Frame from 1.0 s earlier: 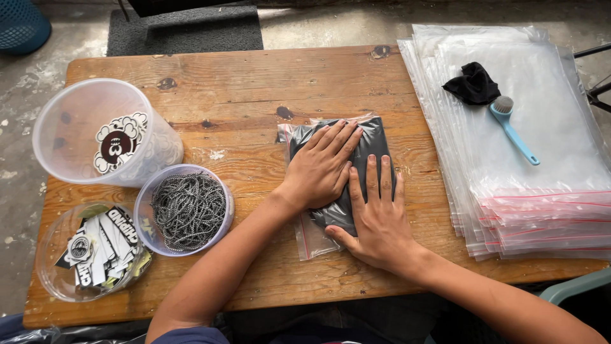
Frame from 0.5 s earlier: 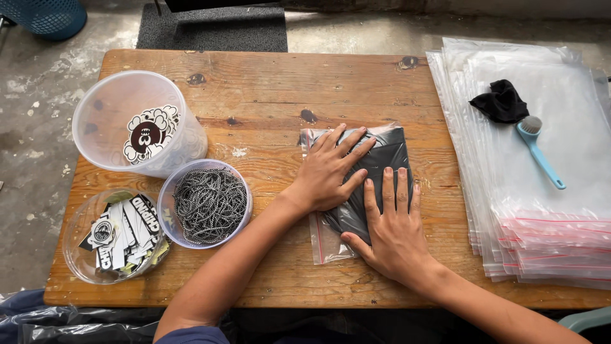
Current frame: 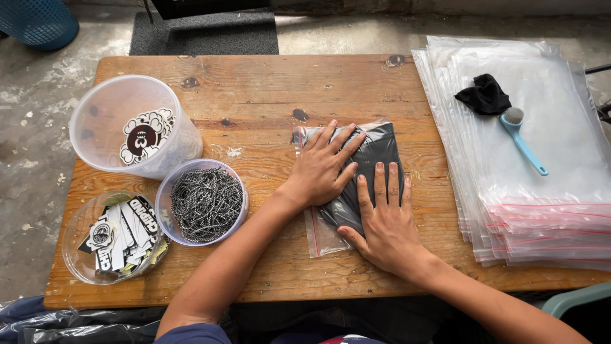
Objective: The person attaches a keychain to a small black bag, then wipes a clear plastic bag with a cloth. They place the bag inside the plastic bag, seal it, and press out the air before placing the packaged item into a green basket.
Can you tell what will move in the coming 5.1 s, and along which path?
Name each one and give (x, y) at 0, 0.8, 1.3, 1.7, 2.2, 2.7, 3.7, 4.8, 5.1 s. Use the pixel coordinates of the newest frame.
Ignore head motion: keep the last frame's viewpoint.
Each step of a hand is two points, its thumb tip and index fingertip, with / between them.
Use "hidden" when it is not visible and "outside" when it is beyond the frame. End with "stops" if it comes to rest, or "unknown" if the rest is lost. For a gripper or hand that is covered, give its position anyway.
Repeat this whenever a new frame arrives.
black pouch in clear zip bag: (351, 185) (357, 190) (355, 188) (358, 190) (359, 192) (360, 192) (361, 192) (357, 190) (363, 190)
left hand: (356, 166)/(365, 135) (359, 203)/(354, 174) (358, 202)/(354, 175) (358, 203)/(357, 176) (359, 204)/(358, 177) (359, 204)/(358, 177) (360, 205)/(360, 177) (326, 174)/(310, 152) (334, 181)/(305, 162)
right hand: (337, 231)/(360, 180) (351, 168)/(362, 160) (299, 132)/(303, 133) (304, 132)/(312, 134) (301, 139)/(311, 142) (302, 141)/(313, 145) (307, 136)/(313, 137) (327, 143)/(355, 119) (367, 181)/(387, 163)

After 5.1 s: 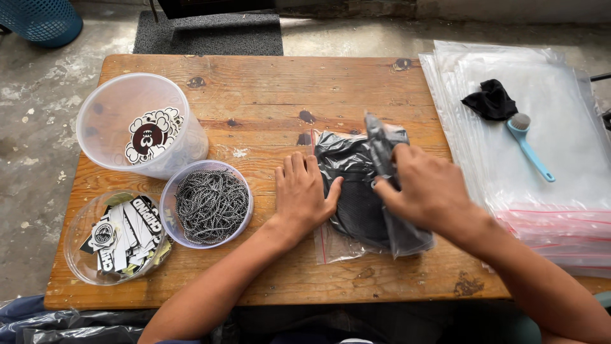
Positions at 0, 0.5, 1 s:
black pouch in clear zip bag: (370, 193) (432, 179) (312, 256)
left hand: (340, 183)/(312, 164) (348, 166)/(311, 144) (191, 296)/(191, 276)
right hand: (375, 184)/(396, 166) (535, 168)/(526, 157) (416, 201)/(405, 196)

